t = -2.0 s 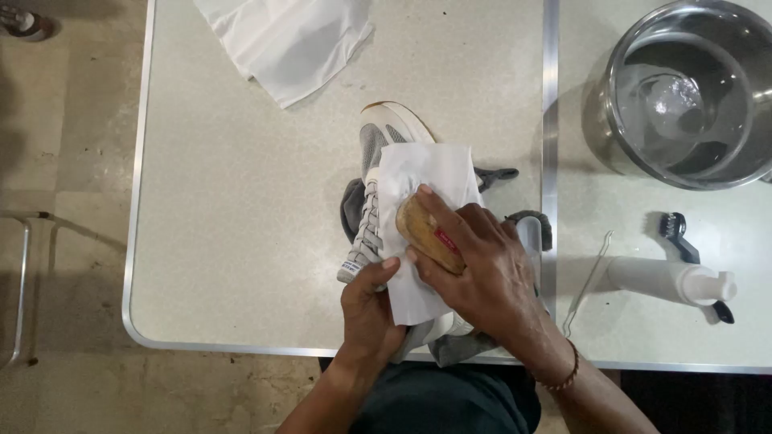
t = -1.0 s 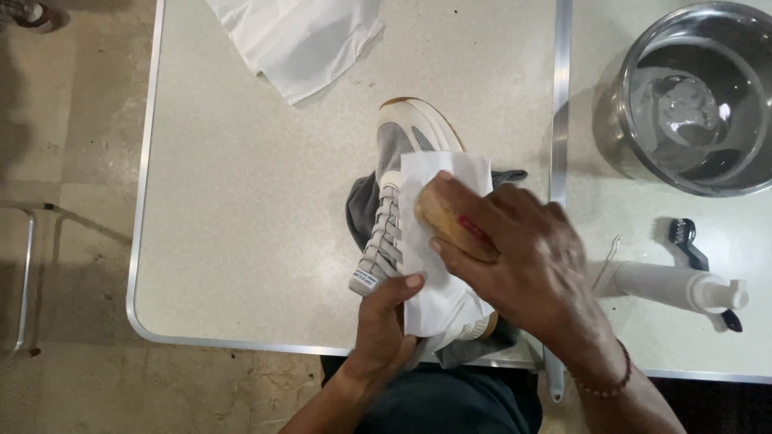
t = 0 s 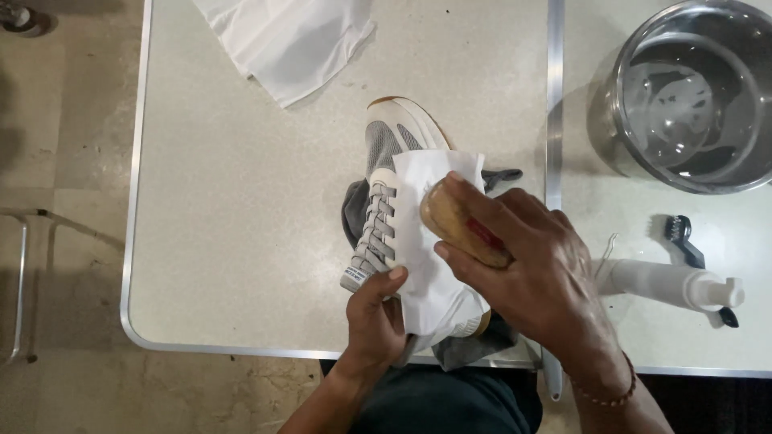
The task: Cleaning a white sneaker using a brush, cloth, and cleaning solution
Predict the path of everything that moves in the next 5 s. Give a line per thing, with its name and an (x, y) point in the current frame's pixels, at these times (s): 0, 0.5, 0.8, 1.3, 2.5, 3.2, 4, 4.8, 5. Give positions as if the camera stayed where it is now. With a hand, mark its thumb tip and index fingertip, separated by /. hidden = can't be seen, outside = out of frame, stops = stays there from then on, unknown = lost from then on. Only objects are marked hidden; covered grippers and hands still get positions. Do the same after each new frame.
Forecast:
white and grey sneaker: (408, 224) (409, 223) (413, 224) (413, 220) (418, 226) (421, 223) (415, 224) (431, 225) (425, 224)
wooden scrub brush: (466, 224) (467, 224) (467, 208) (520, 218) (636, 252) (434, 248) (417, 245) (437, 217) (456, 216)
white tissue sheet, smudged: (439, 241) (438, 244) (445, 248) (457, 250) (554, 258) (424, 253) (396, 251) (416, 251) (413, 250)
left hand: (403, 269)/(410, 246) (403, 270)/(413, 222) (413, 280)/(414, 237) (397, 268)/(392, 223) (347, 236)/(383, 216) (338, 246)/(411, 217) (374, 270)/(384, 244) (404, 273)/(402, 236) (395, 271)/(402, 238)
right hand: (443, 252)/(453, 179) (450, 249)/(477, 161) (443, 239)/(468, 148) (481, 244)/(505, 197) (620, 271)/(613, 304) (409, 300)/(412, 207) (392, 243)/(385, 170) (406, 225)/(433, 147) (422, 237)/(455, 144)

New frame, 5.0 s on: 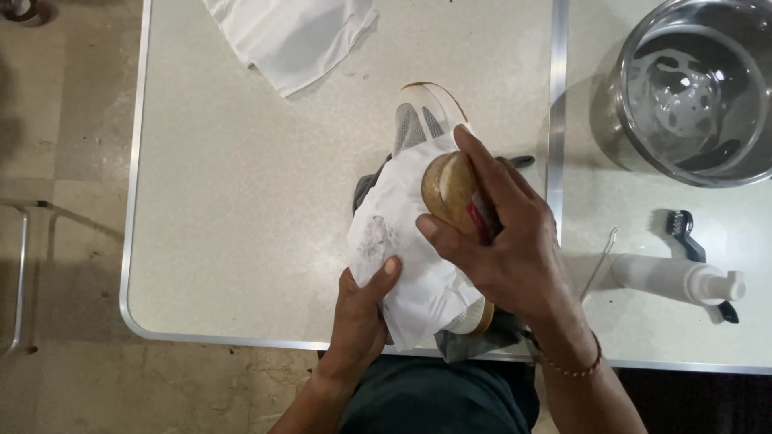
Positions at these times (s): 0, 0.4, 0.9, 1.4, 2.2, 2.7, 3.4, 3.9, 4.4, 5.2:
wooden scrub brush: (460, 203) (434, 209) (701, 79) (699, 67) (722, 57) (711, 64) (671, 62) (491, 229) (447, 232) (462, 283)
white tissue sheet, smudged: (415, 239) (413, 238) (429, 233) (430, 232) (430, 232) (430, 233) (431, 234) (424, 231) (421, 233) (428, 232)
left hand: (397, 258)/(404, 227) (394, 258)/(400, 227) (391, 253)/(402, 223) (391, 254)/(397, 226) (390, 256)/(391, 225) (390, 256)/(394, 227) (391, 258)/(395, 231) (397, 256)/(404, 225) (394, 257)/(412, 229) (389, 258)/(410, 246)
right hand: (425, 223)/(459, 129) (408, 252)/(449, 144) (658, 134)/outside (666, 87)/(728, 36) (692, 88)/(763, 24) (678, 99)/(754, 30) (656, 84)/(690, 18) (471, 256)/(500, 187) (434, 261)/(449, 201) (446, 309)/(457, 252)

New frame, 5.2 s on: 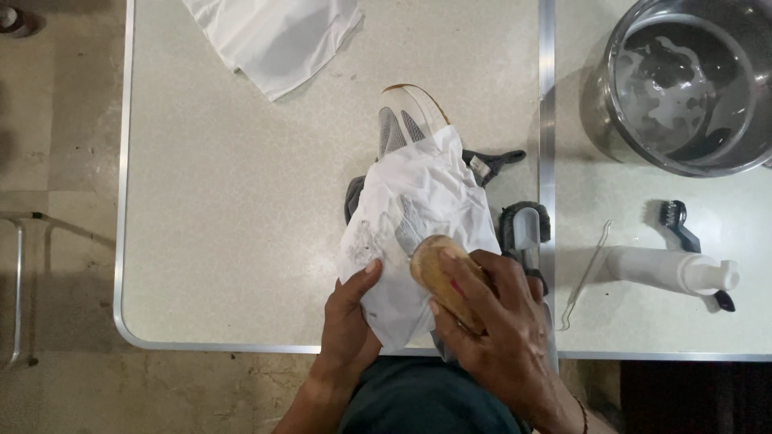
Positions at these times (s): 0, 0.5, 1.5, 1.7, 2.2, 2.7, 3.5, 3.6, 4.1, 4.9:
wooden scrub brush: (452, 285) (457, 255) (451, 226) (451, 225) (446, 222) (455, 210) (463, 198) (464, 197) (455, 204) (466, 294)
left hand: (379, 261)/(400, 248) (374, 251)/(403, 228) (383, 245)/(408, 233) (384, 245)/(411, 230) (384, 246)/(412, 234) (388, 249)/(413, 229) (393, 251)/(418, 238) (396, 253)/(422, 232) (402, 249)/(422, 220) (403, 260)/(407, 224)
right hand: (437, 310)/(447, 253) (444, 281)/(458, 222) (434, 253)/(440, 183) (436, 250)/(442, 183) (433, 250)/(436, 187) (443, 232)/(444, 177) (450, 219)/(451, 170) (454, 217)/(450, 170) (442, 227)/(442, 180) (460, 320)/(456, 262)

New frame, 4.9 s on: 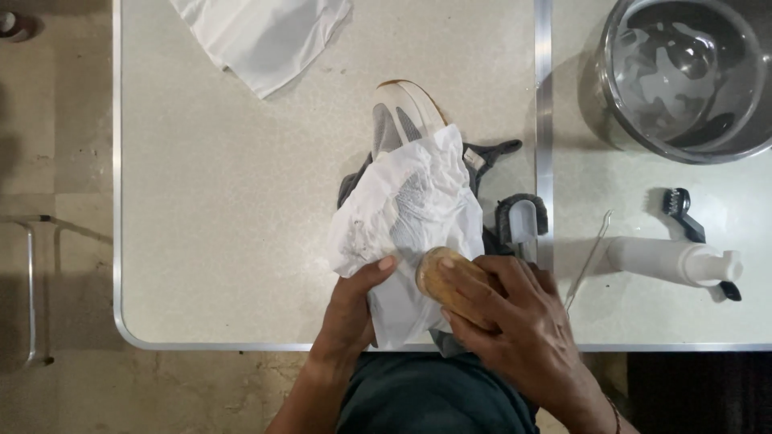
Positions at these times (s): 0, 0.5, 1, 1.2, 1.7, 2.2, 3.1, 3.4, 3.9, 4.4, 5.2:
white and grey sneaker: (414, 211) (421, 214) (410, 217) (405, 221) (398, 220) stops
wooden scrub brush: (462, 289) (516, 99) (493, 86) (490, 84) (494, 91) stops
white tissue sheet, smudged: (408, 231) (410, 237) (399, 238) (388, 242) (388, 242) (388, 242) (388, 242) (388, 242) (388, 242) (388, 242) (385, 167)
white tissue sheet, clean: (263, 37) (263, 37) (263, 37) (263, 37) (263, 37) (254, 19) (361, 230) (370, 260) (367, 255) (363, 256) (370, 254)
left hand: (392, 259)/(399, 221) (375, 258)/(387, 226) (332, 268)/(366, 239) (313, 297)/(327, 322) (261, 210)/(267, 211) (250, 81)/(264, 82) (400, 359)/(399, 339) (402, 356)/(395, 344) (420, 326)/(386, 240) (380, 296)/(351, 217) (291, 282)/(339, 258)
right hand: (453, 318)/(446, 260) (493, 117)/(543, 48) (448, 75)/(487, 41) (452, 64)/(467, 31) (469, 214)/(473, 184) (499, 258)/(495, 239) (444, 272)/(424, 257) (463, 275)/(433, 261) (466, 263)/(433, 246) (475, 272)/(449, 251) (365, 276)/(355, 234)

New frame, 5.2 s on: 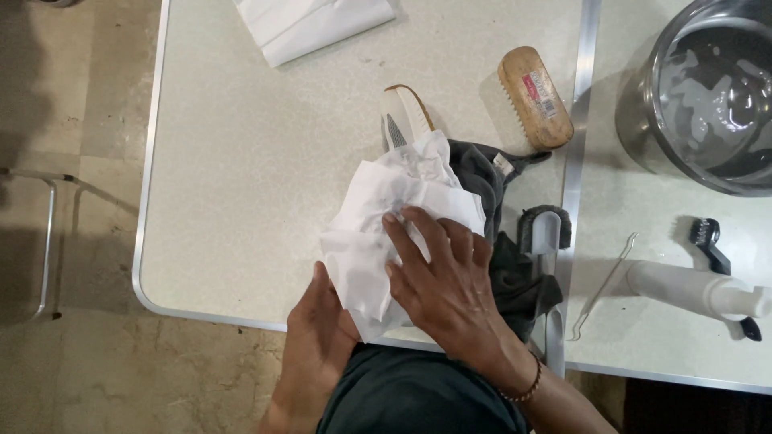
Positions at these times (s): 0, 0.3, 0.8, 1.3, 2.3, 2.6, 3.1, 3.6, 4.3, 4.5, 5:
white and grey sneaker: (420, 215) (429, 214) (435, 214) (432, 214) (436, 212) (439, 212) stops
wooden scrub brush: (536, 98) (536, 98) (535, 94) (542, 101) (486, 217) (490, 215) (499, 212) (483, 213) (498, 200) (476, 211) (513, 195)
white tissue sheet, smudged: (420, 160) (434, 158) (437, 155) (440, 156) (450, 158) (457, 153) (464, 151) (466, 149) (471, 145) (474, 150) (462, 150)
white tissue sheet, clean: (404, 241) (409, 242) (420, 243) (408, 239) (412, 236) (417, 237) (426, 237) stops
left hand: (319, 261)/(365, 245) (354, 261)/(384, 246) (375, 257)/(378, 230) (382, 259)/(390, 234) (403, 262)/(406, 236) (410, 263)/(415, 241) (414, 266)/(418, 244) (417, 264)/(421, 240) (418, 266)/(422, 245) (421, 262)/(424, 238) (417, 265)/(424, 249)
right hand: (391, 264)/(388, 221) (394, 266)/(389, 232) (494, 118)/(538, 63) (523, 115)/(550, 55) (482, 240)/(468, 193) (486, 242)/(470, 193) (489, 243)/(488, 184) (479, 245)/(468, 189) (487, 224)/(480, 175) (471, 239)/(456, 182) (491, 226)/(506, 163)

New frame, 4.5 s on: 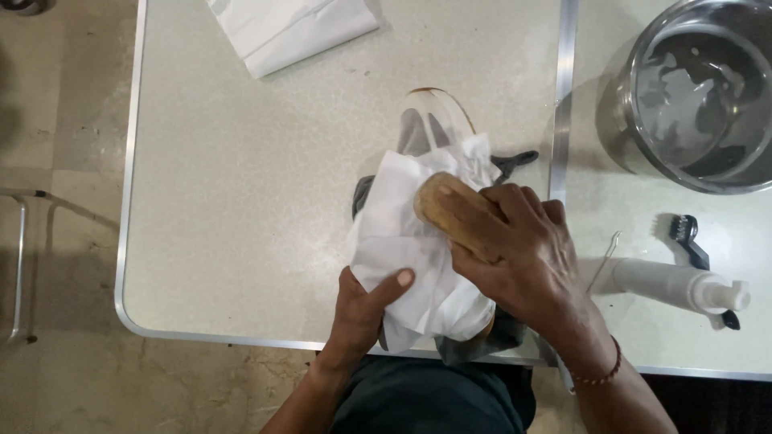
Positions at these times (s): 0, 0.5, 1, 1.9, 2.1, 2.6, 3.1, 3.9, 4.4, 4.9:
wooden scrub brush: (463, 217) (499, 200) (468, 217) (467, 239) (462, 247) (488, 254) (473, 266) (472, 284) (474, 263) (464, 244)
left hand: (412, 270)/(414, 246) (408, 274)/(414, 257) (385, 279)/(390, 234) (356, 259)/(377, 241) (366, 258)/(389, 241) (356, 253)/(385, 240) (356, 254)/(381, 239) (350, 252)/(384, 241) (344, 233)/(401, 209) (348, 240)/(403, 216)
right hand: (460, 246)/(443, 191) (479, 232)/(492, 171) (460, 241)/(455, 194) (465, 264)/(450, 219) (464, 269)/(447, 225) (484, 285)/(473, 225) (466, 295)/(459, 241) (468, 314)/(453, 255) (461, 290)/(466, 240) (458, 272)/(450, 213)

